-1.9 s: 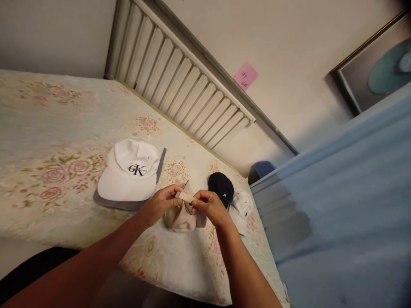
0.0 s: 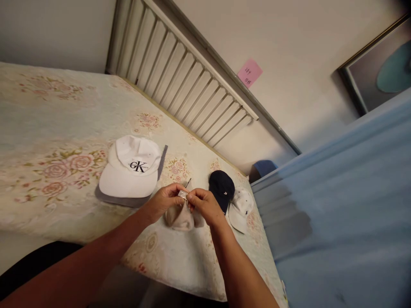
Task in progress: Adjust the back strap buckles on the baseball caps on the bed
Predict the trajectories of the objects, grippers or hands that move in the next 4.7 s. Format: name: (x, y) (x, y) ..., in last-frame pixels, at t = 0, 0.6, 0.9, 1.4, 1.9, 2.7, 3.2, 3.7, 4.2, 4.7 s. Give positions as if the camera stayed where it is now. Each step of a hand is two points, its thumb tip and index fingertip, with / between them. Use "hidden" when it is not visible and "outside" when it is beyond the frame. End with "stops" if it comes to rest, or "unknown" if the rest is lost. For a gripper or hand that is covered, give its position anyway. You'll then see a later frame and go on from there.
beige baseball cap: (182, 211) (182, 212) (183, 213) (184, 212) (185, 212) (184, 216) (184, 218) (181, 219) (180, 220) (182, 222)
left hand: (185, 201)/(187, 194) (186, 201)/(187, 194) (188, 202)/(188, 195) (187, 201)/(187, 195) (187, 201)/(187, 195) (185, 199)/(187, 198) (182, 202)/(180, 201) (183, 206)/(183, 199) (183, 202)/(182, 200) (179, 202)/(180, 202)
right hand: (187, 196)/(190, 204) (191, 198)/(191, 207) (189, 199)/(191, 208) (195, 218)/(192, 209) (199, 215)/(196, 209) (200, 221)/(198, 216) (197, 213)/(193, 209) (186, 207)/(184, 200) (185, 205)/(184, 200) (187, 207)/(187, 205)

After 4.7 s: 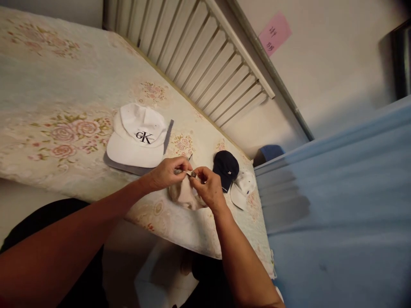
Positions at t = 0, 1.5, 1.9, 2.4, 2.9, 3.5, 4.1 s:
beige baseball cap: (186, 192) (186, 193) (185, 192) (185, 192) (194, 194) (230, 200) (269, 206)
left hand: (184, 173)/(185, 173) (188, 176)/(192, 173) (187, 177)/(192, 174) (186, 174)/(191, 173) (159, 177)/(159, 178) (155, 192)/(159, 192) (155, 193)/(159, 193)
right hand: (192, 179)/(192, 177) (194, 183)/(196, 178) (190, 178)/(193, 184) (190, 180)/(192, 183) (204, 184)/(203, 188) unknown

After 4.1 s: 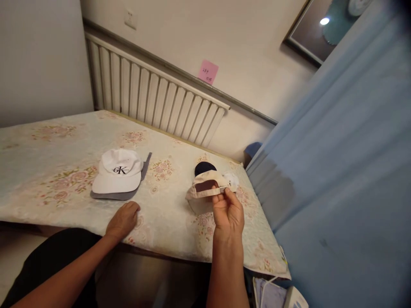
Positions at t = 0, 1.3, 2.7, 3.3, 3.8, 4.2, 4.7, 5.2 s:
beige baseball cap: (207, 189) (165, 191) (174, 198) (176, 198) (178, 200) (182, 200) stops
left hand: (135, 213)/(139, 212) (146, 197)/(146, 195) (174, 200)/(172, 201) (174, 195)/(170, 200) (175, 199)/(171, 205) (178, 198)/(175, 205) (175, 200)/(172, 206) (173, 201)/(171, 208)
right hand: (224, 189)/(230, 184) (172, 189)/(176, 184) (178, 194)/(181, 194) (178, 204)/(182, 203) (175, 205)/(178, 194) (178, 208)/(182, 204) (174, 214)/(178, 198) (174, 211)/(178, 196)

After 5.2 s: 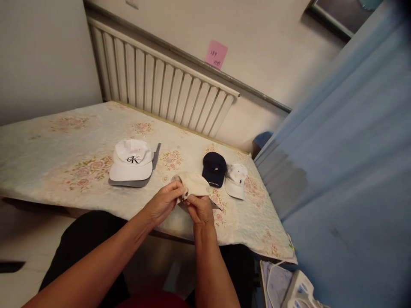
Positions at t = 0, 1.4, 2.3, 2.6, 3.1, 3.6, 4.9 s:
beige baseball cap: (193, 188) (187, 189) (187, 188) (187, 189) (187, 189) (187, 188) (183, 190)
left hand: (186, 188)/(184, 195) (180, 195)/(173, 198) (180, 192)/(174, 197) (180, 192)/(176, 196) (180, 194)/(177, 194) (180, 196)/(179, 194) (174, 194)/(170, 190)
right hand: (187, 197)/(190, 184) (181, 195)/(185, 184) (182, 195)/(185, 183) (182, 195)/(184, 185) (182, 195)/(186, 187) (182, 195)/(187, 186) (176, 199)/(179, 191)

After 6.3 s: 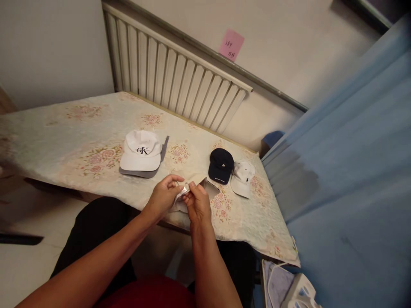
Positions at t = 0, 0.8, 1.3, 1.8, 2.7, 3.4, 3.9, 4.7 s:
beige baseball cap: (190, 187) (187, 191) (184, 183) (187, 178) (187, 166) (188, 175) (192, 179) (187, 181)
left hand: (185, 186)/(183, 181) (177, 188)/(173, 185) (170, 175)/(168, 175) (167, 177)/(169, 174) unknown
right hand: (190, 183)/(189, 183) (198, 181)/(197, 181) (199, 170)/(201, 173) (192, 162)/(191, 164) (179, 171)/(175, 173) (173, 187)/(174, 182) (184, 185)/(185, 187) (185, 166)/(184, 168)

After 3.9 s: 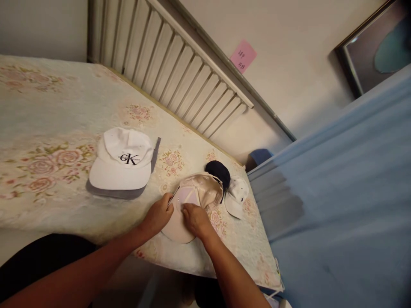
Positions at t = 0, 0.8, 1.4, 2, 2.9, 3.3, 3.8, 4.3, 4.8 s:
beige baseball cap: (193, 202) (188, 206) (197, 205) (191, 209) (186, 221) (186, 228) (181, 233) (174, 243) (173, 247)
left hand: (170, 204)/(174, 199) (171, 203)/(174, 203) (180, 202)/(177, 210) (176, 191)/(187, 199) (172, 193)/(181, 193) (172, 201)/(182, 195) (168, 197)/(177, 197) (169, 201)/(182, 201) (167, 204)/(178, 201)
right hand: (184, 210)/(182, 211) (186, 185)/(183, 186) (201, 199)/(198, 194) (220, 206)/(219, 198) (221, 213)/(216, 208) (220, 213)/(216, 209) (218, 211)/(214, 206) (214, 217)/(211, 213) (218, 222)/(214, 218)

